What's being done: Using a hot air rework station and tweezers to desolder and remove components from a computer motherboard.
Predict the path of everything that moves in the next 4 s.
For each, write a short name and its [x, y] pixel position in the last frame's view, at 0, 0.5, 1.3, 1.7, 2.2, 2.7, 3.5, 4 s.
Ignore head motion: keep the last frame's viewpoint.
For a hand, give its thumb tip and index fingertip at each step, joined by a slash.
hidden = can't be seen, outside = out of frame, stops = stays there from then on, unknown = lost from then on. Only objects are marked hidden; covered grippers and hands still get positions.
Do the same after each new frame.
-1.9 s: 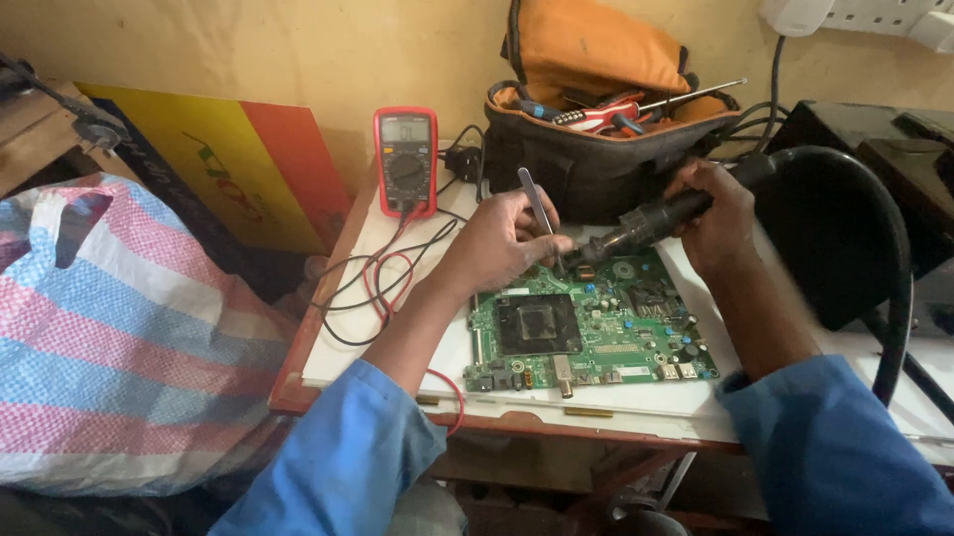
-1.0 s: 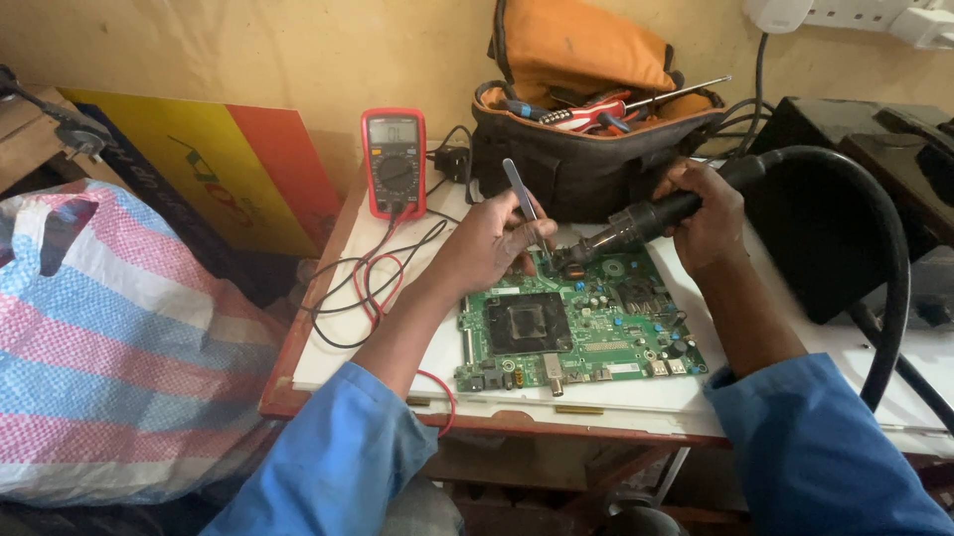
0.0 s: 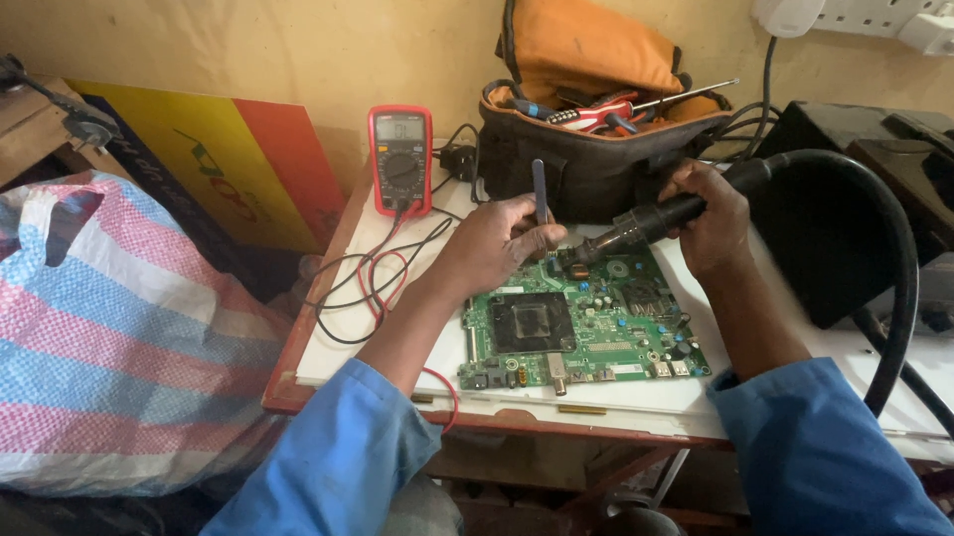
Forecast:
left hand: [566, 226]/[554, 235] [554, 257]/[552, 241] [558, 234]/[549, 242] [554, 242]/[549, 240] [558, 234]/[553, 229] [556, 242]/[555, 240] [553, 236]/[552, 240] [555, 233]/[554, 239]

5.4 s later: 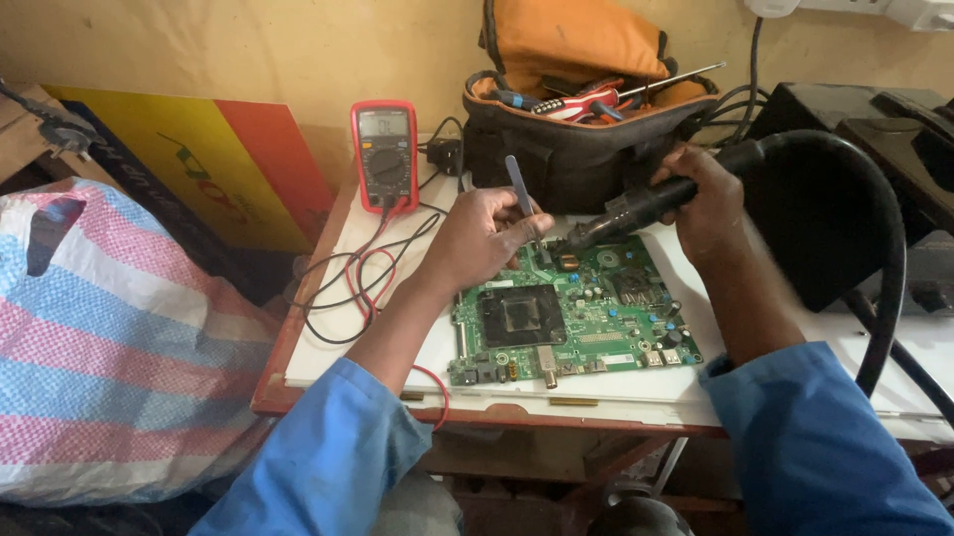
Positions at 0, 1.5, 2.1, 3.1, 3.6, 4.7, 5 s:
right hand: [675, 160]/[666, 171] [691, 163]/[683, 168] [683, 160]/[674, 172] [700, 162]/[691, 171] [691, 164]/[684, 171] stops

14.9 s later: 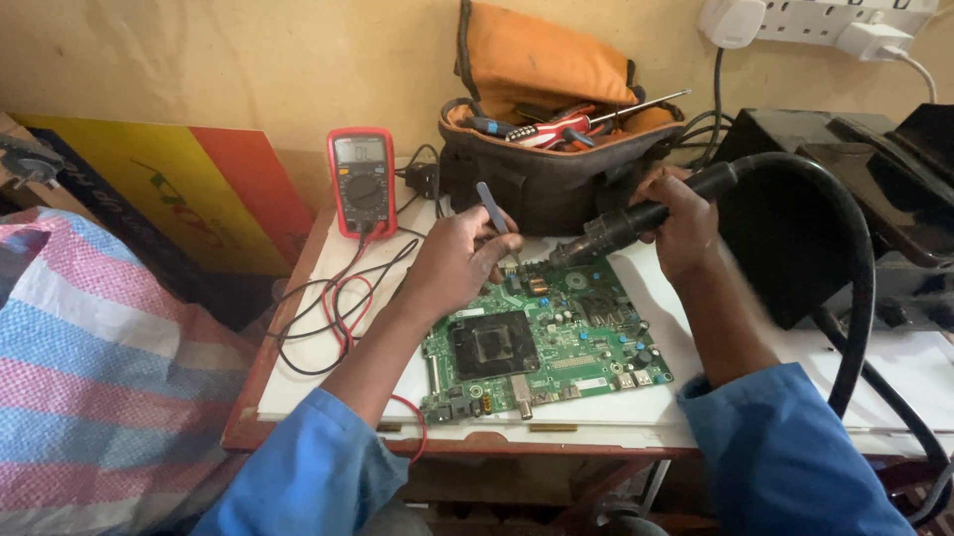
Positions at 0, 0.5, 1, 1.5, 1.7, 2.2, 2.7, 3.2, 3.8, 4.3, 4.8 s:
black hot air gun with hose: [637, 220] [639, 220] [638, 221] [637, 221] [638, 222] [636, 223] [636, 223] [631, 222] [629, 221] [627, 221] [615, 231]
left hand: [517, 240]/[517, 236] [522, 241]/[520, 234] [519, 239]/[519, 232] [517, 240]/[519, 233] [515, 241]/[514, 234] [517, 239]/[518, 235] [518, 241]/[517, 237] [518, 239]/[515, 234] [520, 238]/[517, 231] [522, 245]/[515, 241] [524, 259]/[516, 249]
right hand: [648, 188]/[642, 196] [649, 188]/[644, 194] [646, 185]/[643, 195] [645, 191]/[645, 196] [650, 191]/[653, 202] [648, 189]/[646, 196] [648, 187]/[649, 197] [640, 187]/[636, 200] [636, 187]/[629, 198] [633, 185]/[625, 197] [622, 197]/[612, 211]

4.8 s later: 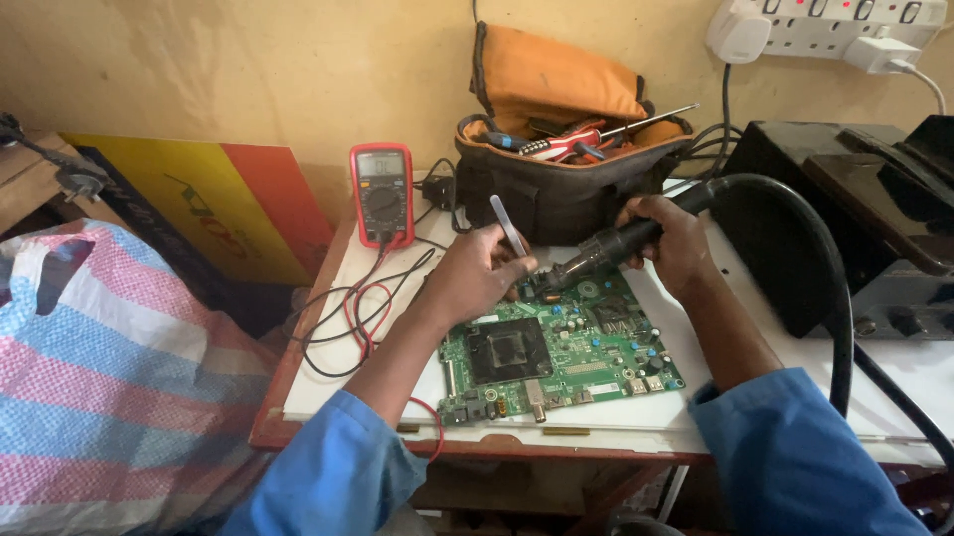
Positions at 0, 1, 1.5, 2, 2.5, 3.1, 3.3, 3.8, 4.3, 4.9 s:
black hot air gun with hose: [626, 240] [624, 247] [626, 249] [624, 249] [628, 248] [637, 241] [642, 238] [657, 234] stops
left hand: [537, 267]/[529, 257] [531, 247]/[531, 244] [529, 265]/[531, 252] [531, 266]/[531, 257] [523, 239]/[524, 249] stops
right hand: [633, 207]/[623, 220] [636, 211]/[631, 226] [636, 213]/[633, 225] [636, 215]/[634, 224] [640, 211]/[638, 222] [656, 208]/[652, 219] [660, 205]/[661, 217] [679, 205]/[673, 216] [680, 201]/[673, 211] [682, 198]/[675, 208]

